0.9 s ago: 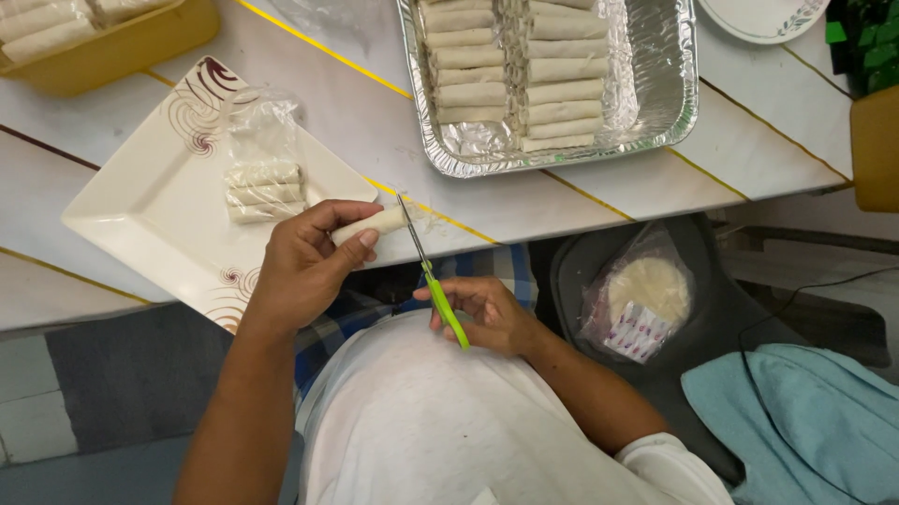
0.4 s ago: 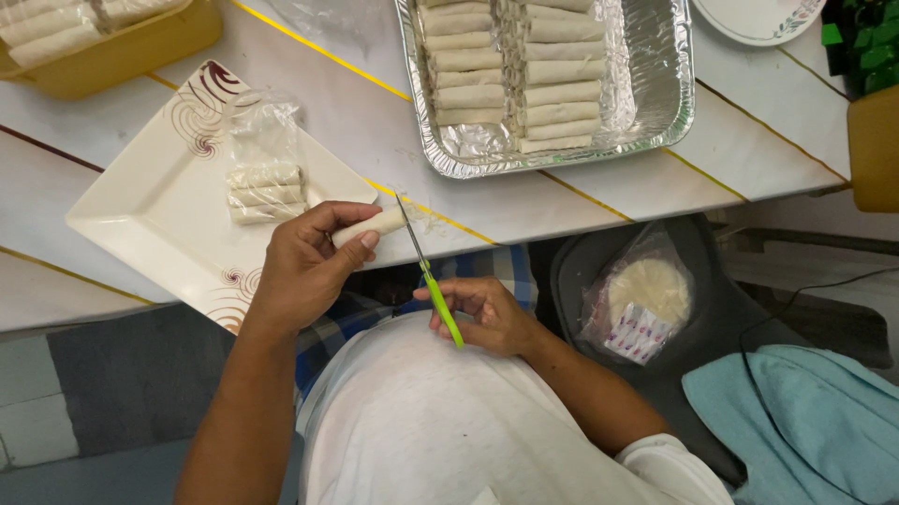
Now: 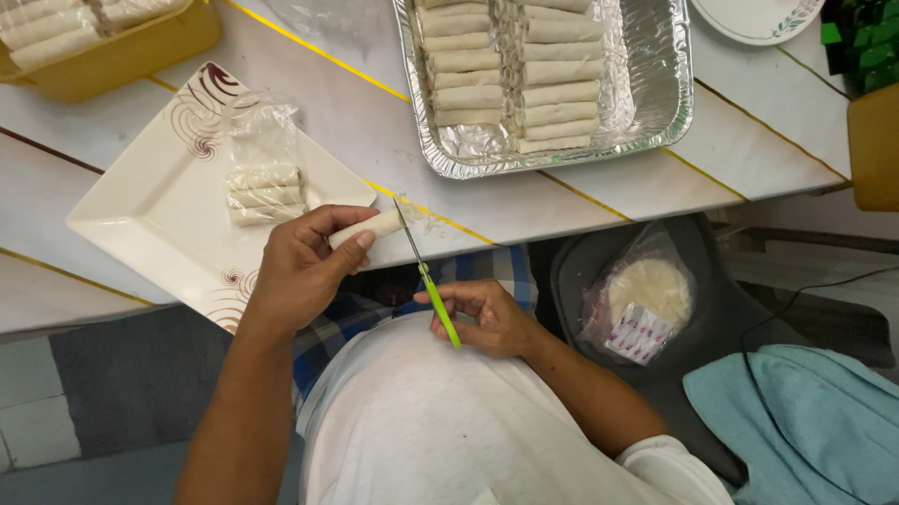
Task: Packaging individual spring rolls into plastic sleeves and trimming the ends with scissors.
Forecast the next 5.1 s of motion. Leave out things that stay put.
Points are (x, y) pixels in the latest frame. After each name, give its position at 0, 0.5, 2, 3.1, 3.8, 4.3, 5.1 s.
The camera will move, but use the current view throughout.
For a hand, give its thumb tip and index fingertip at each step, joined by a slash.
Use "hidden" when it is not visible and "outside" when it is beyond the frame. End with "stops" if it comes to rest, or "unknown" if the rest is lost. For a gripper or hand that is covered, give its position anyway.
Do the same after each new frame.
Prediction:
spring roll: (365, 229) (365, 228) (261, 175) (261, 172) (258, 171) (300, 197) (374, 220)
left hand: (370, 235)/(372, 214) (366, 232)/(374, 212) (255, 185)/(261, 169) (256, 174)/(267, 163) (249, 189)/(263, 176) (305, 216)/(310, 179) (385, 230)/(394, 200)

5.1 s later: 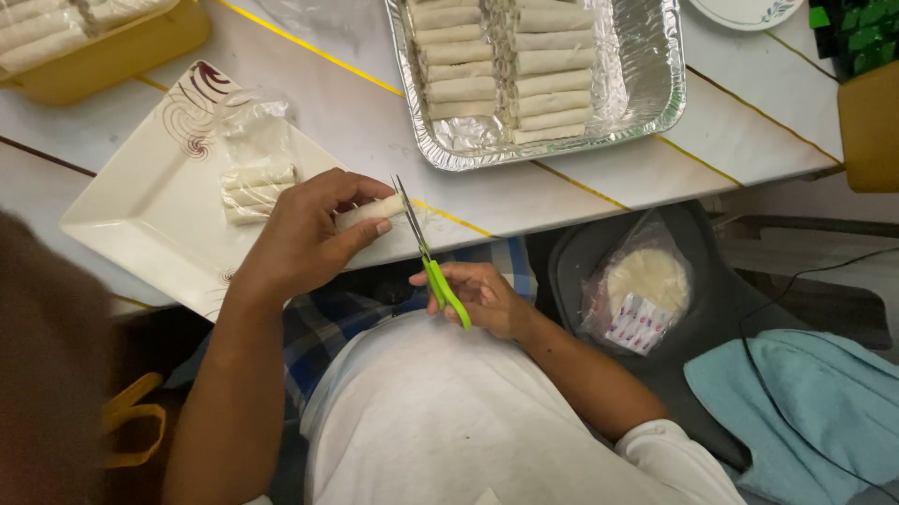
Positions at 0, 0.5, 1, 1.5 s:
spring roll: (371, 212) (321, 184) (260, 161) (260, 162)
left hand: (383, 221)/(391, 190) (330, 199)/(331, 167) (264, 175)/(263, 160) (256, 173)/(260, 159)
right hand: (445, 314)/(416, 281) (449, 310)/(423, 279) (458, 297)/(422, 282) (444, 315)/(423, 281)

